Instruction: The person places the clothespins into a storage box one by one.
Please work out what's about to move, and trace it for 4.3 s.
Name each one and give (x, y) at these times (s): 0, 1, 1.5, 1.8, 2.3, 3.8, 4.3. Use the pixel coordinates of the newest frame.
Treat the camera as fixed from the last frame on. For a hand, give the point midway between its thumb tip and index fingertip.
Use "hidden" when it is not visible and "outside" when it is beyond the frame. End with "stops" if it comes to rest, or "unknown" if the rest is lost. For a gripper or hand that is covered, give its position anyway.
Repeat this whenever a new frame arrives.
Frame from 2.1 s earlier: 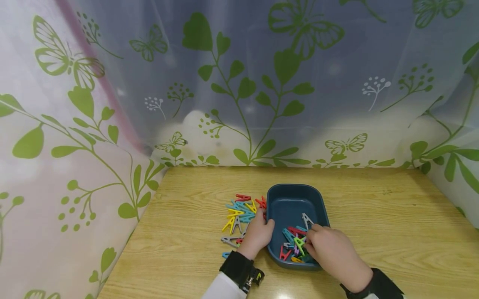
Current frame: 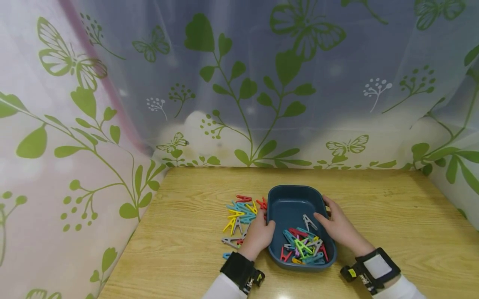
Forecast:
left hand: (269, 212) (270, 212) (270, 212) (270, 212) (267, 208) (252, 228) (253, 221)

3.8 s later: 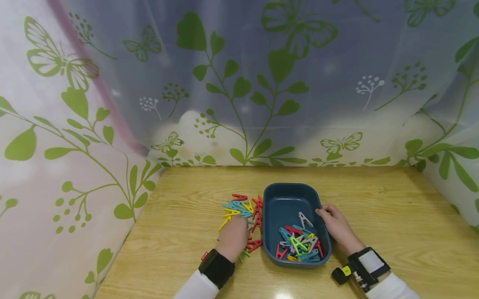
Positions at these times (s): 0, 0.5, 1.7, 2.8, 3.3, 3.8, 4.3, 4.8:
gray clothespin: hidden hidden (285, 236) hidden hidden (276, 244) stops
left hand: (248, 226) (248, 220) (283, 234) (282, 238) (282, 240) (268, 217) (239, 219) (235, 239)

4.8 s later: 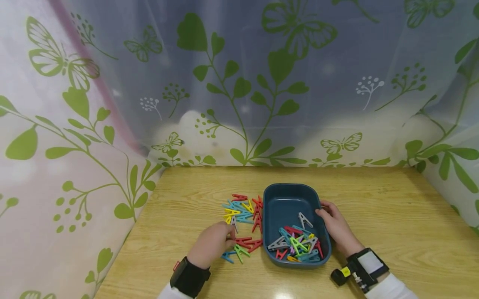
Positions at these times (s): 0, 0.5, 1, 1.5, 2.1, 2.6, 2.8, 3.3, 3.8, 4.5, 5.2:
gray clothespin: hidden hidden (227, 235) (265, 224) hidden hidden hidden hidden (287, 248) stops
left hand: (235, 239) (232, 241) (230, 232) (265, 227) (294, 246) (292, 247) (292, 247) (287, 241) (250, 225) (237, 249) (234, 251)

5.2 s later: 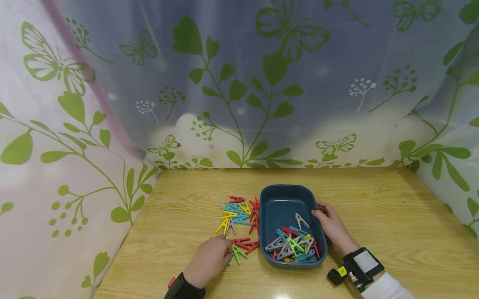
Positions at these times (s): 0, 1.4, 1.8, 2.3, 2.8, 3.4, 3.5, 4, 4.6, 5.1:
blue clothespin: (228, 262) (270, 237) hidden hidden hidden hidden hidden hidden hidden hidden
red clothespin: (240, 243) (240, 243) (240, 243) (240, 243) (240, 243) (240, 243) (240, 243) (240, 243) (245, 242) (246, 228)
left hand: (232, 252) (273, 228) (284, 237) (285, 243) (286, 245) (274, 232) (266, 228) (243, 233) (243, 236) (244, 224)

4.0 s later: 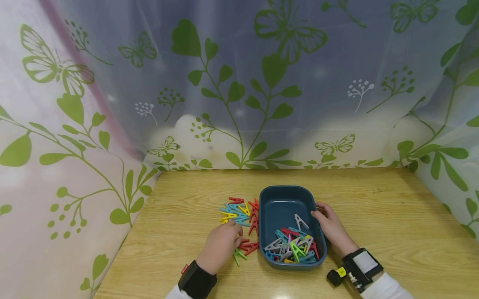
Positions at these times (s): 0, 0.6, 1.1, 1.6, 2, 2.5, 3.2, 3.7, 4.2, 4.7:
red clothespin: (243, 244) (244, 243) (245, 229) (270, 233) (282, 242) (284, 246) (281, 247) stops
left hand: (243, 234) (243, 237) (244, 225) (268, 227) (281, 237) (282, 241) (281, 239) (261, 227) (243, 234) (244, 252)

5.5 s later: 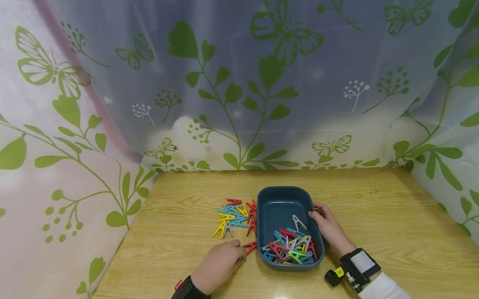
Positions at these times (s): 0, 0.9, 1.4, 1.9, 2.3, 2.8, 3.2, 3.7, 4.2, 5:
light green clothespin: (241, 258) (239, 252) (248, 233) (274, 242) hidden hidden hidden hidden hidden (264, 247)
left hand: (243, 257) (241, 246) (248, 225) (276, 230) (281, 237) (283, 239) (283, 242) (285, 243) (277, 235) (223, 218)

